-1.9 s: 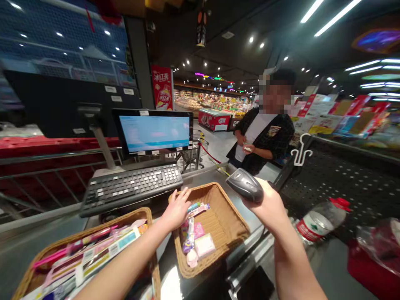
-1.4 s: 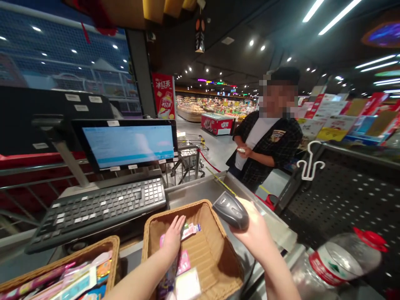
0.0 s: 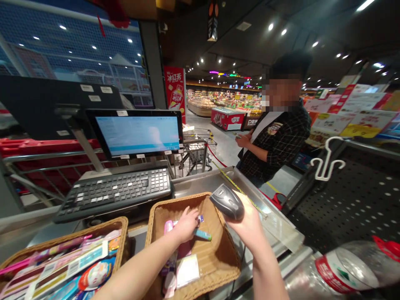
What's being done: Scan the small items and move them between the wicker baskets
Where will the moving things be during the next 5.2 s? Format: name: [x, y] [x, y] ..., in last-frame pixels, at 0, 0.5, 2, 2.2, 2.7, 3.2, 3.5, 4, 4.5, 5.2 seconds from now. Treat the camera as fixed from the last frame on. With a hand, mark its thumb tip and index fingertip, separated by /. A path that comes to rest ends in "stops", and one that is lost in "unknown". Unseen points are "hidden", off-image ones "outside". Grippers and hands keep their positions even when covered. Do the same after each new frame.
black handheld barcode scanner: [227, 203] [202, 208] [27, 292] [25, 295] outside [122, 278] [200, 263] [249, 245] [246, 220] [241, 217]
light blue tube: [201, 234] [162, 206] outside outside outside outside hidden hidden hidden hidden
left hand: [194, 232]/[197, 228] [148, 209]/[149, 206] outside outside outside outside [107, 273]/[117, 250] [182, 234]/[188, 227] [189, 231]/[200, 223] [189, 232]/[194, 222]
right hand: [226, 213]/[225, 196] [205, 221]/[202, 202] outside/[27, 283] outside/[26, 288] outside outside/[128, 273] [189, 287]/[203, 259] [243, 256]/[244, 238] [243, 228]/[243, 213] [238, 225]/[238, 212]

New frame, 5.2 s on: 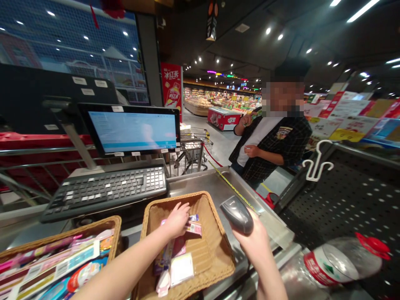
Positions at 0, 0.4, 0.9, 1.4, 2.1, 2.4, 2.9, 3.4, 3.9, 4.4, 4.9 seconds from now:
black handheld barcode scanner: [237, 215] [219, 214] [123, 231] outside outside outside outside outside outside [185, 265] [226, 244]
long pink pencil pack: [191, 227] [179, 204] [116, 203] [49, 221] [31, 229] [25, 232] [10, 248] [2, 272] outside outside outside
left hand: [185, 230]/[189, 220] [162, 211]/[164, 203] [61, 224]/[65, 212] outside outside outside outside outside outside [85, 283]/[97, 262] [172, 288]/[186, 256]
right hand: [234, 223]/[233, 211] [215, 224]/[216, 210] [128, 250]/[123, 225] outside outside outside outside outside outside [172, 292]/[187, 259] [223, 263]/[223, 232]

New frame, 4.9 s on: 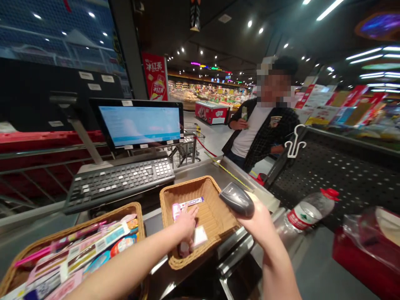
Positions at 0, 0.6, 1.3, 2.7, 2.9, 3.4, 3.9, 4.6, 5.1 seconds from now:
black handheld barcode scanner: [237, 200] [236, 191] [232, 187] [134, 224] [132, 228] [132, 231] [123, 236] [149, 219] [217, 196]
square pink and white notepad: [199, 237] [205, 228] [205, 200] [101, 199] [99, 200] [97, 205] [93, 247] [125, 288] [125, 288]
left hand: [193, 249]/[199, 226] [200, 241]/[206, 219] [198, 208]/[201, 193] [80, 218]/[77, 194] [76, 220]/[73, 197] [68, 229]/[68, 203] [61, 278]/[68, 245] [101, 281]/[109, 243] [183, 210]/[188, 197]
right hand: [236, 211]/[234, 193] [236, 200]/[233, 187] [230, 194]/[229, 183] [141, 236]/[130, 221] [139, 241]/[129, 230] [139, 245]/[129, 229] [132, 248]/[120, 235] [151, 233]/[149, 220] [218, 206]/[215, 194]

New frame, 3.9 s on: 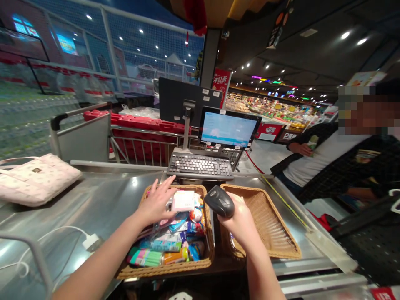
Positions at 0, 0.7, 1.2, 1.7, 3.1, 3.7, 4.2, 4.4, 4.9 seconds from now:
black handheld barcode scanner: [219, 202] [236, 199] [293, 208] [303, 208] [312, 208] [286, 194] [253, 190] [241, 192] [226, 197]
square pink and white notepad: [182, 201] [194, 241] stops
flat bright pink packet: hidden hidden [243, 218] hidden [259, 222] [256, 178] [222, 168] [214, 170] [193, 174]
left hand: [174, 209]/[179, 192] [195, 224]/[200, 203] [240, 208]/[245, 198] [244, 225]/[248, 218] [249, 224]/[255, 214] [238, 180]/[244, 169] [208, 175]/[210, 160] unknown
right hand: [224, 213]/[218, 200] [238, 209]/[235, 200] [295, 218]/[291, 206] [302, 214]/[301, 202] [311, 214]/[307, 205] [288, 202]/[285, 189] [255, 200]/[251, 186] [245, 202]/[240, 188] [228, 206]/[223, 191]

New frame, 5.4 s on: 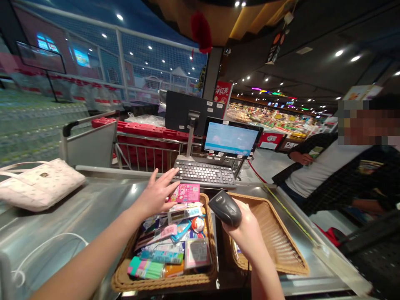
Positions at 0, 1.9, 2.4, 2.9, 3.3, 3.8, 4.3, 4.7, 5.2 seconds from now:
black handheld barcode scanner: [225, 208] [309, 220] [312, 220] [319, 224] [329, 233] [321, 229] [313, 221] [311, 221] [284, 204]
flat bright pink packet: [186, 193] [172, 221] stops
slim white box with blue ends: [238, 231] [238, 231] [249, 235] [261, 239] [259, 238] [258, 244] [257, 245] [269, 223] [255, 186]
left hand: [177, 200]/[181, 184] [248, 253]/[252, 245] [248, 254]/[254, 239] [260, 242]/[259, 235] [245, 230]/[249, 227] [245, 235]/[247, 234] [245, 235]/[246, 235] [254, 212]/[253, 216] [240, 181]/[236, 186]
right hand: [228, 219]/[222, 206] [310, 228]/[306, 219] [311, 226]/[306, 217] [317, 229]/[313, 219] [327, 239]/[323, 227] [320, 235]/[319, 223] [310, 226]/[308, 217] [307, 225]/[305, 216] [284, 212]/[283, 199]

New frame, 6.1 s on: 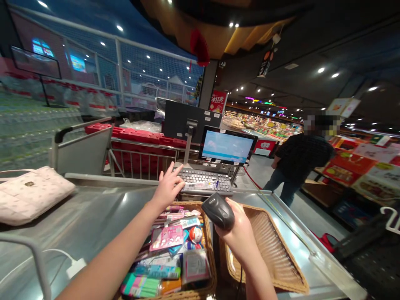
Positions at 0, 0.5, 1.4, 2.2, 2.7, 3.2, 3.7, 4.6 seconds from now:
black handheld barcode scanner: [218, 212] [206, 219] [229, 220] [317, 234] [311, 230] [309, 225] [308, 226] [285, 218]
slim white box with blue ends: [200, 187] [189, 189] [170, 244] hidden hidden hidden hidden hidden
slim white box with blue ends: [248, 225] [248, 225] [248, 225] [248, 225] [248, 225] [250, 232] [250, 232] [254, 195]
left hand: [184, 182]/[182, 190] [171, 185]/[169, 193] [171, 229]/[167, 229] [249, 233]/[254, 237] [248, 230]/[252, 230] [251, 232]/[248, 230] [245, 230]/[245, 233] [244, 198]/[243, 197]
right hand: [220, 222]/[215, 209] [209, 231]/[203, 216] [231, 231]/[227, 218] [315, 242]/[314, 227] [311, 237]/[309, 223] [309, 233]/[306, 220] [308, 234]/[305, 221] [289, 228]/[283, 213]

